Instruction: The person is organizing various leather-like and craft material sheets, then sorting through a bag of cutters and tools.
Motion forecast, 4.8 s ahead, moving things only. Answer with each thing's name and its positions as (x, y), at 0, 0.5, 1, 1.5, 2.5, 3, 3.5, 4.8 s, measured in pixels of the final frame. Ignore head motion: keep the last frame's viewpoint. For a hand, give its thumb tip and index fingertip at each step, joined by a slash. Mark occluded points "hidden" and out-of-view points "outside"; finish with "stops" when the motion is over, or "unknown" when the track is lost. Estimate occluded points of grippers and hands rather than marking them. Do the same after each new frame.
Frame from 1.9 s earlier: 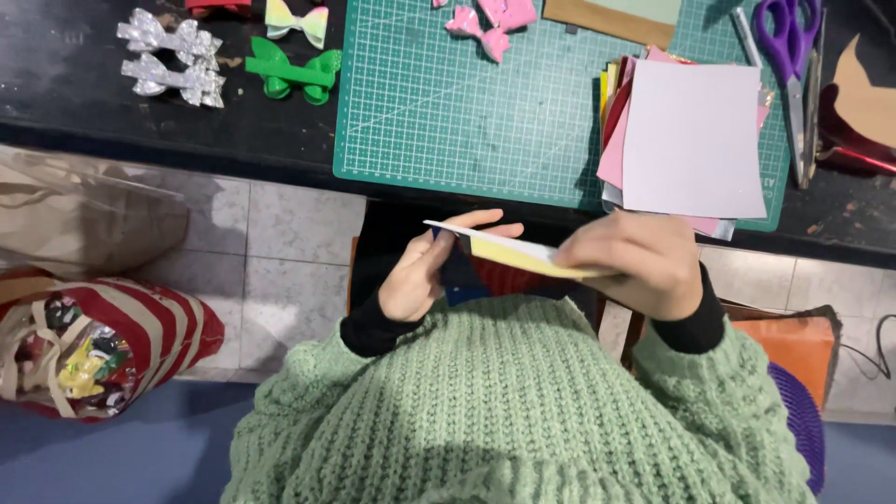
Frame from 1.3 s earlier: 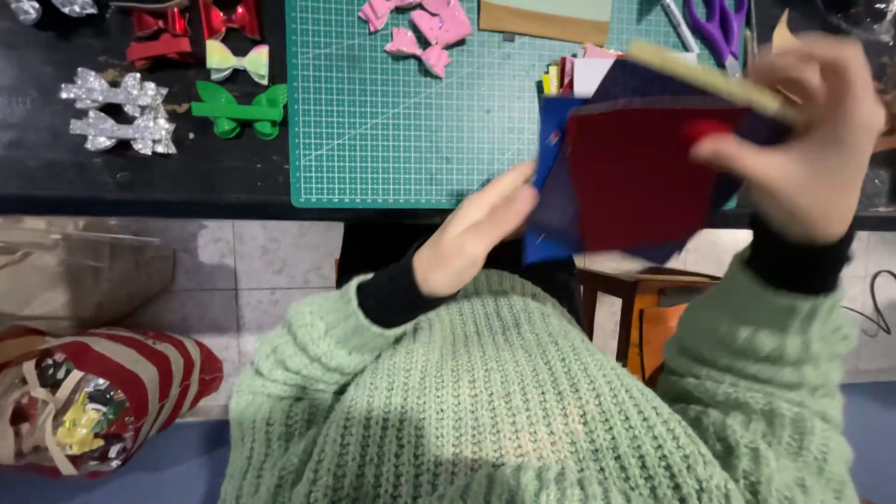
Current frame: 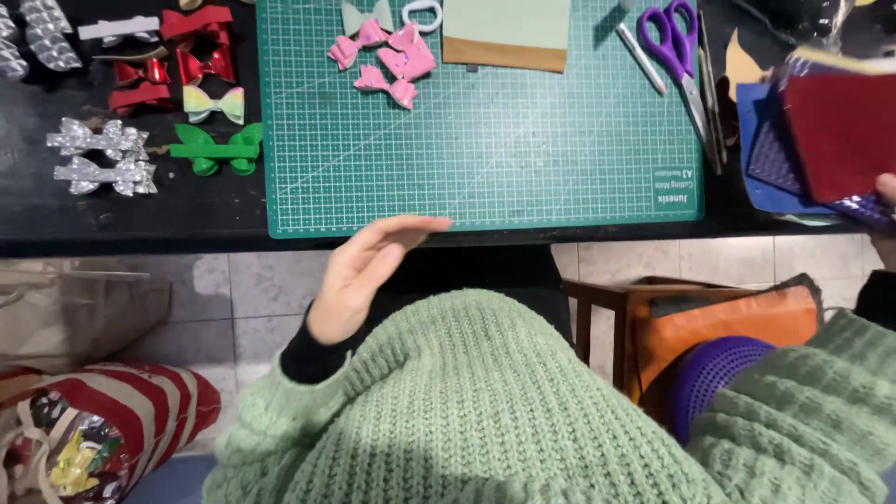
bunch of red, purple and blue craft sheets: (833, 137) (741, 152) stops
stack of craft sheets with white top sheet: (809, 217) (868, 163) hidden hidden hidden hidden hidden hidden
tan faux leather sheet with pale backing: (505, 28) (505, 28) outside (494, 44) (496, 158) (447, 169) (447, 163) (457, 180)
left hand: (398, 246)/(426, 222) (369, 257)/(392, 226) (358, 268)/(382, 237) (363, 262)/(382, 230) (410, 192)/(444, 158) (422, 195)/(439, 148) (417, 187)/(416, 121) (392, 187)/(419, 131)
right hand: (851, 177)/(828, 169) (655, 108)/(673, 64) (506, 49)/(516, 40) unknown

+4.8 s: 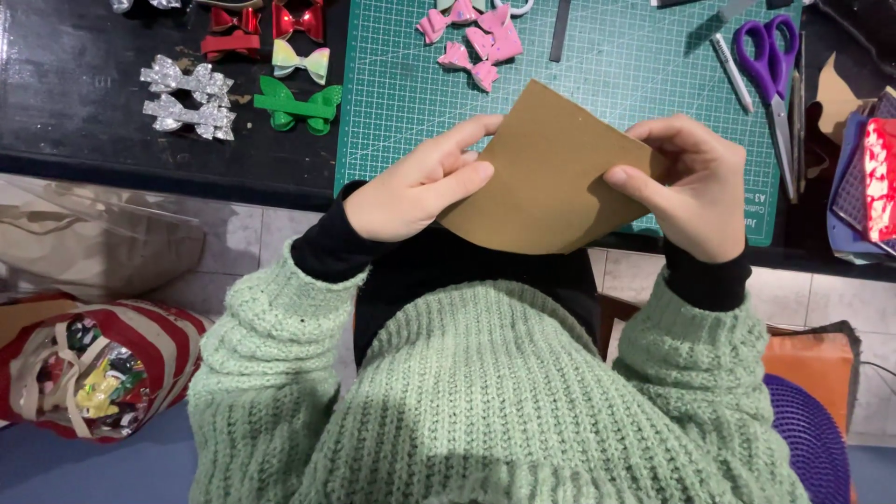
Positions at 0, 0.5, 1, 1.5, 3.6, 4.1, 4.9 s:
tan faux leather sheet with pale backing: (549, 175) (534, 223) (562, 180) (598, 212) stops
pale green bow: (462, 3) (462, 3) (462, 3) (469, 12) (514, 37) stops
pink bow: (468, 66) (468, 66) (468, 66) (470, 69) (436, 42) stops
wide pink bow piece: (493, 35) (493, 35) (493, 35) (508, 53) (439, 1) stops
left hand: (485, 171)/(517, 122) (512, 190)/(543, 145) (508, 240)/(526, 185) (531, 117)/(542, 75) (472, 224)/(490, 203) (509, 242)/(526, 214) (469, 225)/(428, 133)
right hand: (608, 171)/(626, 143) (578, 211)/(589, 166) (605, 167)/(648, 107) (496, 14)/outside unknown

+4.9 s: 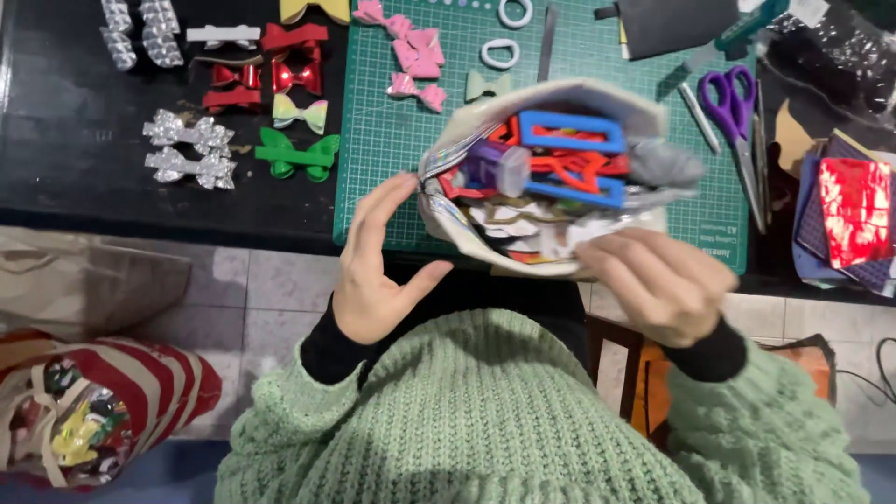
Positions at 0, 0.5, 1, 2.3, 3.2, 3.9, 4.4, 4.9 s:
cream zippered pouch of cutters: (543, 179) (521, 182) (511, 187) (524, 188) (523, 177) (529, 177) stops
gray yarn skein: (664, 165) (635, 156) stops
purple glitter vial with clear cap: (497, 167) (464, 178) (453, 178) (446, 163) (480, 154) (482, 148) stops
left hand: (449, 265)/(407, 183) (460, 273)/(449, 234) (460, 276)/(447, 243) (454, 264)/(441, 230) (484, 291)/(447, 235) (483, 294)/(468, 216) (494, 304)/(478, 204) (487, 261)/(473, 216)
right hand: (591, 249)/(590, 238) (614, 244)/(614, 214) (497, 199)/(482, 175) (453, 206)/(430, 178) (565, 195)/(567, 155) (626, 205)/(637, 162) (684, 257)/(683, 259) (582, 287)/(584, 221)

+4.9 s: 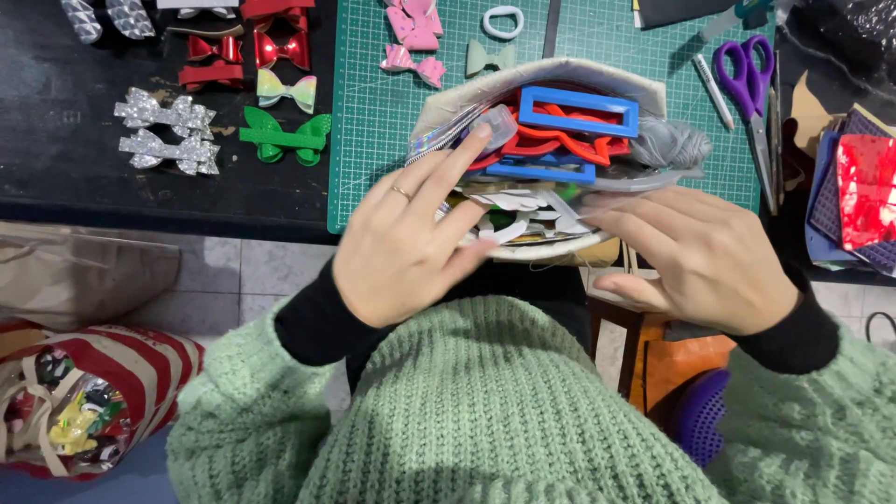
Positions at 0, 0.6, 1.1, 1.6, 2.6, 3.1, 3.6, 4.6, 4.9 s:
cream zippered pouch of cutters: (539, 162) (548, 162) (554, 154) (552, 154) (557, 150) (561, 159) (562, 170) stops
purple glitter vial with clear cap: (491, 127) hidden hidden hidden hidden hidden hidden (515, 126) (515, 126)
left hand: (492, 252)/(477, 205) (482, 198)/(545, 104) (486, 176)/(535, 88) (490, 157)/(534, 83) (490, 157)/(532, 75) (505, 218)/(534, 81) (512, 173)/(565, 64) (498, 162)/(534, 34) (499, 181)/(533, 38)
right hand: (591, 280)/(595, 210) (581, 279)/(584, 218) (608, 226)/(604, 198) (594, 205)/(592, 176) (603, 196)/(623, 183) (630, 212)/(665, 159) (620, 242)/(641, 200) (629, 149)/(633, 106) (635, 168)/(636, 133)

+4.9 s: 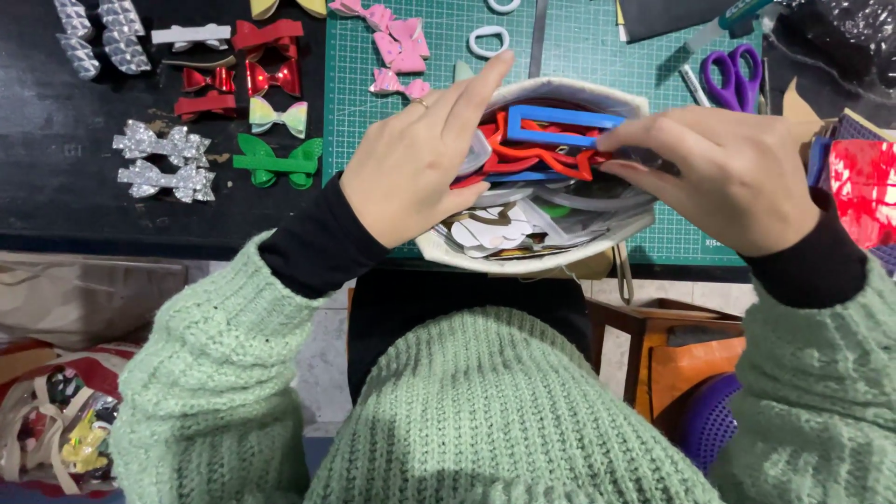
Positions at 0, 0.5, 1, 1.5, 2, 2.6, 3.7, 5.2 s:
left hand: (482, 189)/(500, 52) (485, 170)/(494, 52) (490, 159)/(498, 51) (489, 155)/(499, 51) (491, 158)/(503, 62) (505, 136)/(534, 55) (513, 138)/(525, 60) outside/(516, 3)
right hand: (613, 172)/(611, 138) (630, 136)/(635, 121) (597, 170)/(601, 149) (746, 176)/(766, 180) (602, 176)/(592, 148) (588, 173)/(582, 147) unknown

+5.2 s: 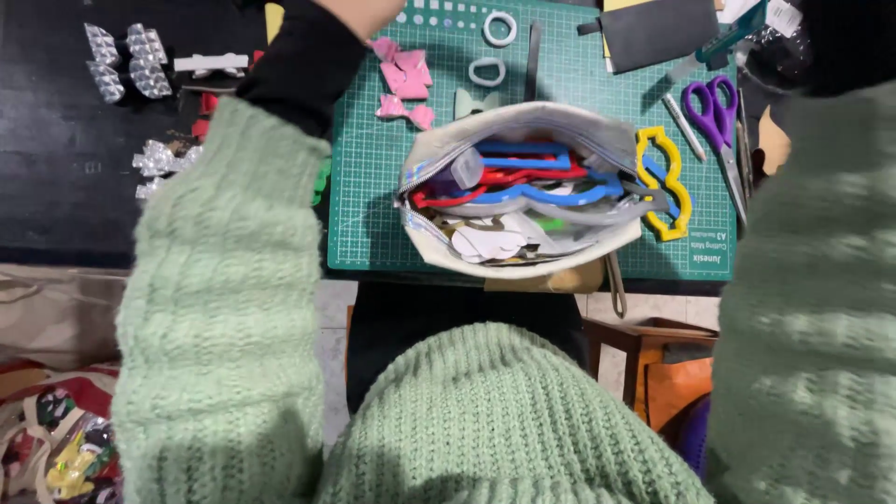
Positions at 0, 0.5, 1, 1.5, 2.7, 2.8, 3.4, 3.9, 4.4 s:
red bow-shaped cutter: (497, 182) (497, 182) (497, 182) (497, 182) (501, 148) (499, 150) (532, 141) (689, 128) (657, 170)

